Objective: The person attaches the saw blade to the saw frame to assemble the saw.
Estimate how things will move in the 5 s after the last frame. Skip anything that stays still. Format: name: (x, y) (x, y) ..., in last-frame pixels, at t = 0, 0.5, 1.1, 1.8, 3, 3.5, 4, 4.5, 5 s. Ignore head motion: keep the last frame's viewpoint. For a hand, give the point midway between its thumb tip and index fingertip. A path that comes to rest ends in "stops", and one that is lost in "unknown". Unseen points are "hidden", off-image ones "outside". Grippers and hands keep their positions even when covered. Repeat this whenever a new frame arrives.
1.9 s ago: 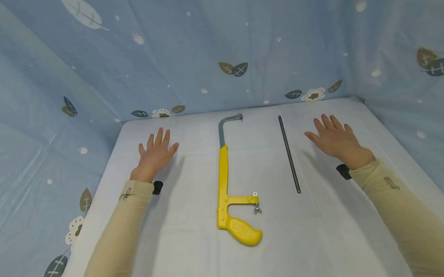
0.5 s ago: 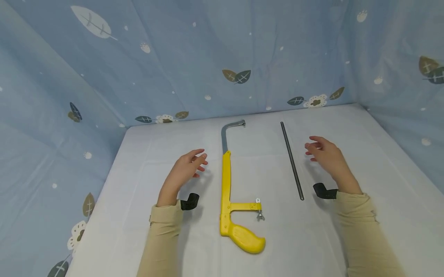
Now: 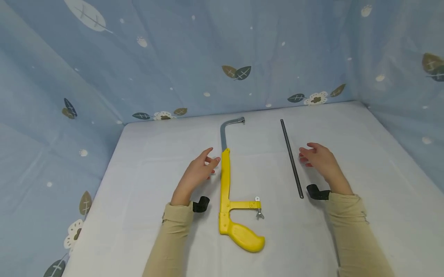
thin metal saw blade: (291, 158) (291, 159) (289, 158) (283, 160) (284, 155) (273, 151) (264, 150) (260, 153) (256, 157)
left hand: (215, 154) (221, 167) (223, 170) stops
right hand: (304, 147) (295, 168) (295, 171) (294, 173) (288, 162) (275, 159) (265, 157) (261, 158) (257, 161)

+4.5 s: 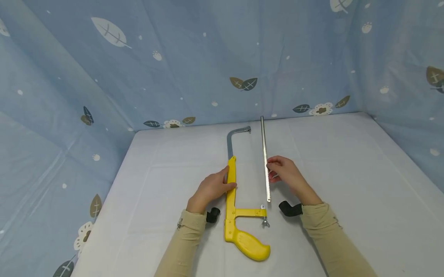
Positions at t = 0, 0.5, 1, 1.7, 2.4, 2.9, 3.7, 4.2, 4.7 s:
thin metal saw blade: (266, 159) (261, 163) (260, 166) stops
right hand: (266, 165) (262, 168) (261, 170) (260, 170) (259, 172) stops

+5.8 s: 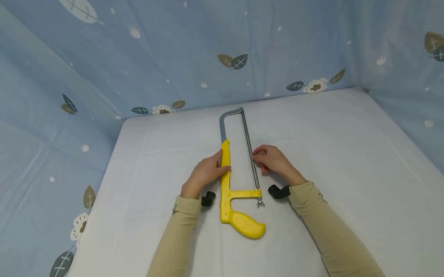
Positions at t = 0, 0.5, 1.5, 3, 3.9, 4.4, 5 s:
right hand: (251, 156) (252, 156) (252, 156) (257, 155) (263, 175) (259, 193) (258, 214)

